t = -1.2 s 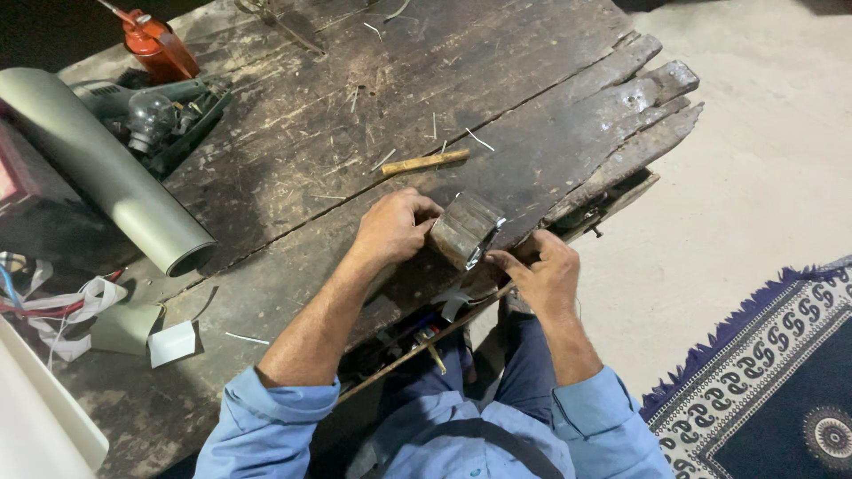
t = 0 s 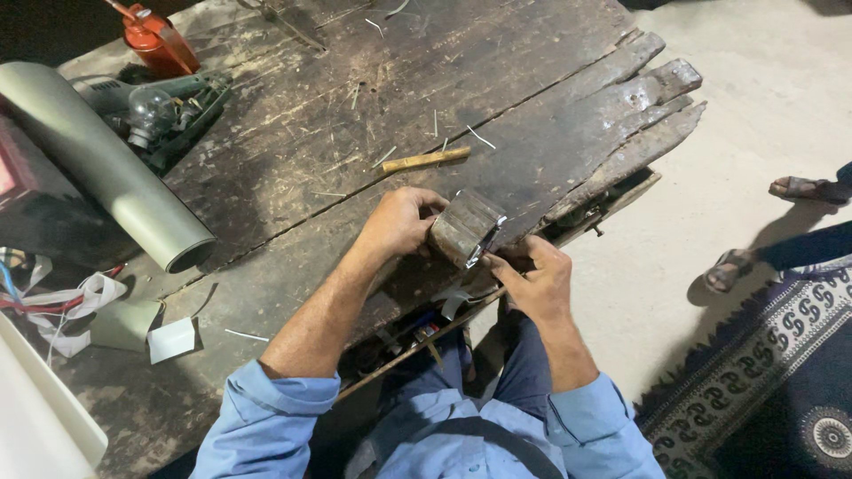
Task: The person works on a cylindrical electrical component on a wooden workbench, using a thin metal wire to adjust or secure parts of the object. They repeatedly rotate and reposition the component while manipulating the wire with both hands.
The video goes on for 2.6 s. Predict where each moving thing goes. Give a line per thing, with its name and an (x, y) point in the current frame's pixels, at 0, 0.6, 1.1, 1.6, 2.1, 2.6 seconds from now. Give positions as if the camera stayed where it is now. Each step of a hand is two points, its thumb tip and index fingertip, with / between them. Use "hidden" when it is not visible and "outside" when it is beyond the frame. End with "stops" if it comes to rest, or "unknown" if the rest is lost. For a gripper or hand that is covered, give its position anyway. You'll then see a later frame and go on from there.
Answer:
left hand: (442, 221)/(448, 204) (450, 219)/(450, 215) (451, 216)/(450, 210) (420, 229)/(442, 213) (442, 228)/(449, 210) (448, 217)/(461, 205)
right hand: (492, 256)/(501, 249) (492, 248)/(498, 242) (493, 248)/(497, 244) (494, 235)/(513, 231) (493, 237)/(512, 238) (496, 233)/(523, 226)

